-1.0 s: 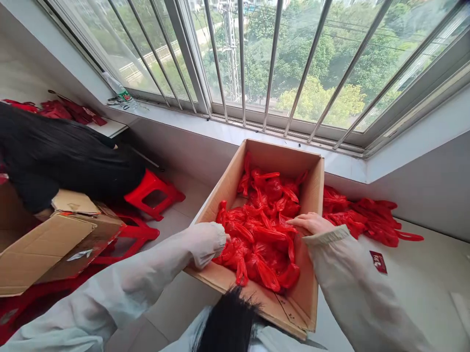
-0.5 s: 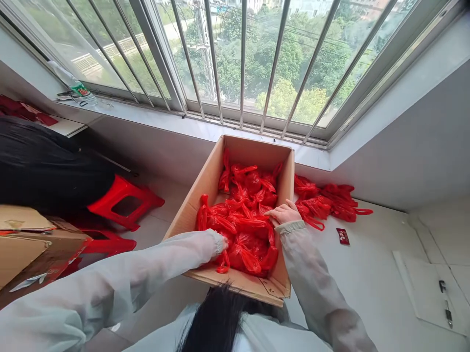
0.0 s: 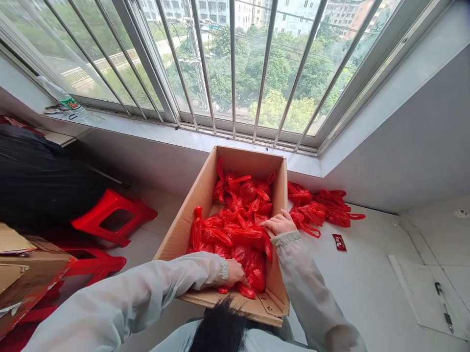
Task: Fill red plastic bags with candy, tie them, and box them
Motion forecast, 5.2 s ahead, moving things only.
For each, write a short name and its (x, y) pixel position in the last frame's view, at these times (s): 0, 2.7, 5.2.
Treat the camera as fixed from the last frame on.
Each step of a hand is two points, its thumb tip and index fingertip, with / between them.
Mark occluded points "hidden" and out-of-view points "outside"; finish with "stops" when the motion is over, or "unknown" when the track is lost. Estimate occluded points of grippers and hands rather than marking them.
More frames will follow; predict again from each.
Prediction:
red plastic bag of candy: hidden (295, 212) (305, 213)
left hand: (246, 286)/(247, 280) (261, 202)/(260, 195) unknown
right hand: (265, 225)/(260, 227) (267, 223)/(258, 227) (296, 214)/(296, 209)

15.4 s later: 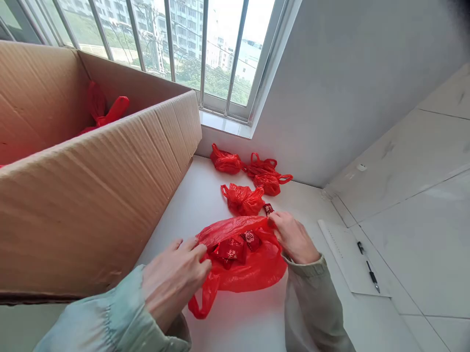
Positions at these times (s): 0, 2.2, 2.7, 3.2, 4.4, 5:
red plastic bag of candy: (239, 256) (259, 249) (270, 255) (306, 267) (266, 261) (257, 264)
left hand: (192, 264)/(199, 285) (193, 200)/(176, 176) (246, 213)/(242, 205) unknown
right hand: (275, 225)/(267, 226) (362, 223)/(363, 209) (361, 224)/(357, 214) (301, 277)/(258, 288) (276, 222)/(251, 213) (284, 223)/(275, 228)

